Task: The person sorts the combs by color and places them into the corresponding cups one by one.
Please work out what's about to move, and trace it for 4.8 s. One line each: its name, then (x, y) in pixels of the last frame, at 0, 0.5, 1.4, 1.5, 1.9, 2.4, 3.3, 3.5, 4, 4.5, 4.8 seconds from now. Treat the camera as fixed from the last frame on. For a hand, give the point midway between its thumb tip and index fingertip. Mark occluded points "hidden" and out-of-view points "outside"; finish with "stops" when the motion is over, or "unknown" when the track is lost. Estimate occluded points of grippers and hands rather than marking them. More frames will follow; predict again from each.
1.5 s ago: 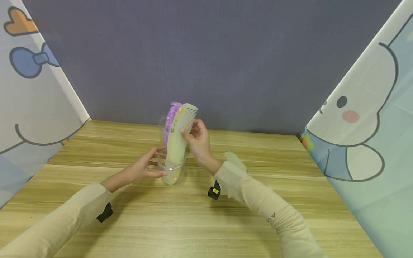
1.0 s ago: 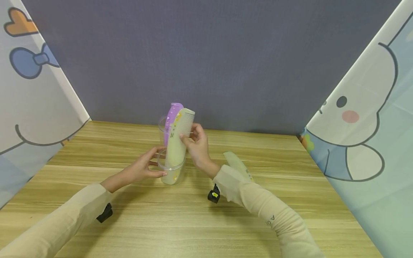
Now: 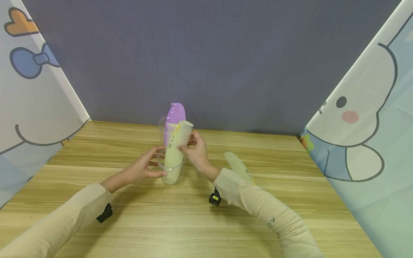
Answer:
right hand: (179, 142) (179, 141) (181, 137) (181, 137) (184, 135) (191, 137) (220, 151) (227, 151) (236, 154) (235, 161) (235, 162)

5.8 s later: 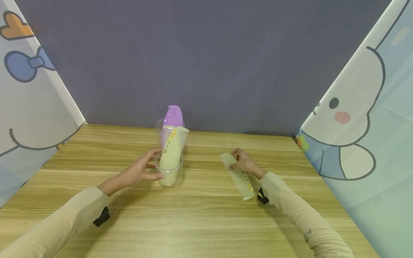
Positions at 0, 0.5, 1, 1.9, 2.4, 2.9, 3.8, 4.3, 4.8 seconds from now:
pale green comb with yellow print: (237, 176) (237, 175) (235, 171) (222, 154) (213, 146) (205, 135) (184, 132) (177, 142) (174, 149)
right hand: (231, 163) (231, 158) (230, 153) (223, 135) (214, 127) (209, 117) (189, 116) (181, 127) (178, 135)

